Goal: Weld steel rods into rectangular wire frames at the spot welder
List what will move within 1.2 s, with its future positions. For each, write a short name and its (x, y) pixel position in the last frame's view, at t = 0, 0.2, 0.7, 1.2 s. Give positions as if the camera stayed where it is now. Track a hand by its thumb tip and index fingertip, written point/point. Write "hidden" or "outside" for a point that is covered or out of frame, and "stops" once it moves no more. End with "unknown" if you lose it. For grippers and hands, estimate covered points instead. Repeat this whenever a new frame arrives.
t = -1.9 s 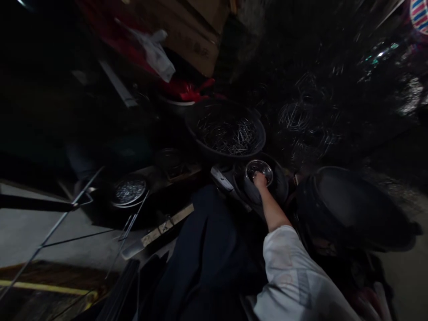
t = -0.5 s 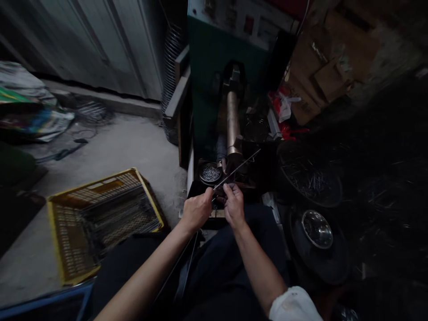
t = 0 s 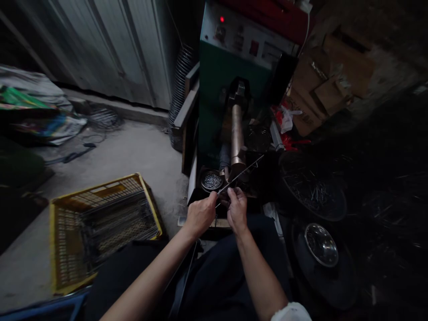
left hand: (211, 202)/(215, 201) (211, 199)/(214, 198) (218, 193)/(218, 194) (220, 190)/(220, 192)
right hand: (229, 188)/(230, 190) (229, 186)/(229, 189) (234, 184)/(233, 189) (237, 180)/(235, 186)

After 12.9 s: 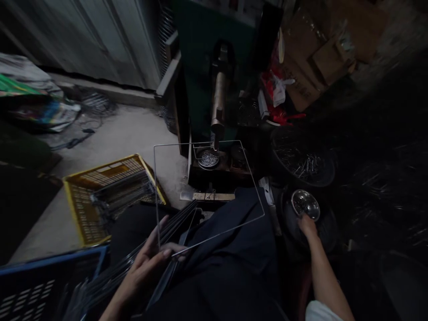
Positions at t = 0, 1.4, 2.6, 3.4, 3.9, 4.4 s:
rectangular steel wire frame: (206, 192) (216, 184) (215, 182) (208, 128) (206, 125) (203, 123)
small U-shaped wire piece: (203, 152) (213, 147) (212, 144) (204, 100) (200, 95) (198, 93)
straight steel rod: hidden (215, 177) (219, 173) (211, 130) (209, 126) (207, 123)
left hand: (173, 245)/(166, 218) (178, 232)/(176, 208) (177, 228)/(175, 205) (177, 161)/(174, 142) (176, 155)/(172, 138) (175, 154)/(170, 137)
right hand: (300, 218)/(299, 216) (230, 224)/(219, 203) (229, 221)/(219, 200) (223, 159)/(221, 144) (220, 153)/(216, 143) (219, 151)/(218, 140)

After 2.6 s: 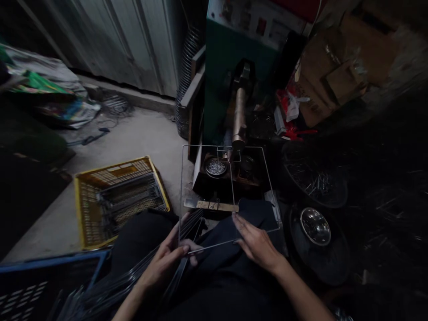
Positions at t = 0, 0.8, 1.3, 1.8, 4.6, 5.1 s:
rectangular steel wire frame: (229, 194) (226, 139) (224, 136) (221, 134) hidden hidden
small U-shaped wire piece: (229, 155) (225, 113) (222, 108) (220, 106) hidden hidden
straight steel rod: (233, 185) (229, 141) (226, 137) (225, 134) hidden hidden
left hand: (189, 242)/(185, 215) (194, 171)/(191, 150) (193, 165)/(189, 146) (193, 163)/(187, 145) unknown
right hand: (240, 238)/(233, 215) (238, 171)/(236, 156) (234, 165)/(231, 154) (233, 163)/(233, 151) (306, 224)/(308, 224) (273, 190)/(270, 193)

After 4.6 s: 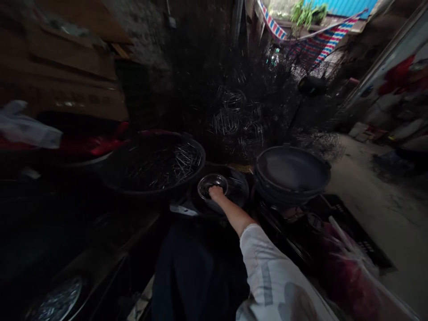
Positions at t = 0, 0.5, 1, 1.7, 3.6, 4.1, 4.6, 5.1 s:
small metal fitting: hidden (116, 258) outside outside hidden hidden hidden hidden
small metal fitting: hidden hidden hidden hidden hidden hidden (126, 228) outside
right hand: (206, 196)/(208, 193) (106, 262)/(120, 258) outside outside (208, 190)/(211, 188) (209, 185)/(212, 182) (117, 233)/(125, 231) outside

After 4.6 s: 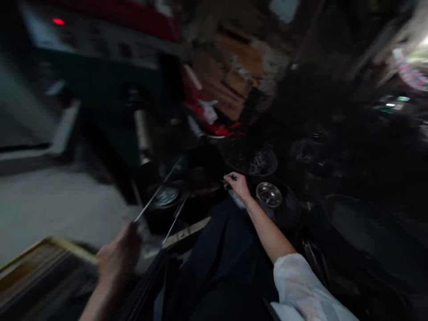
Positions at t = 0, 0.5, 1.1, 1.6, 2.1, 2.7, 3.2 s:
rectangular steel wire frame: hidden (154, 202) (164, 191) (160, 187) (169, 182) (171, 189) hidden
small metal fitting: (226, 179) (151, 210) (163, 196) (160, 191) (167, 186) hidden hidden
right hand: (223, 179)/(223, 181) (148, 207)/(154, 209) (160, 194)/(163, 197) (157, 190)/(160, 192) (165, 184)/(168, 188) (155, 232)/(159, 236) (159, 287)/(164, 290)

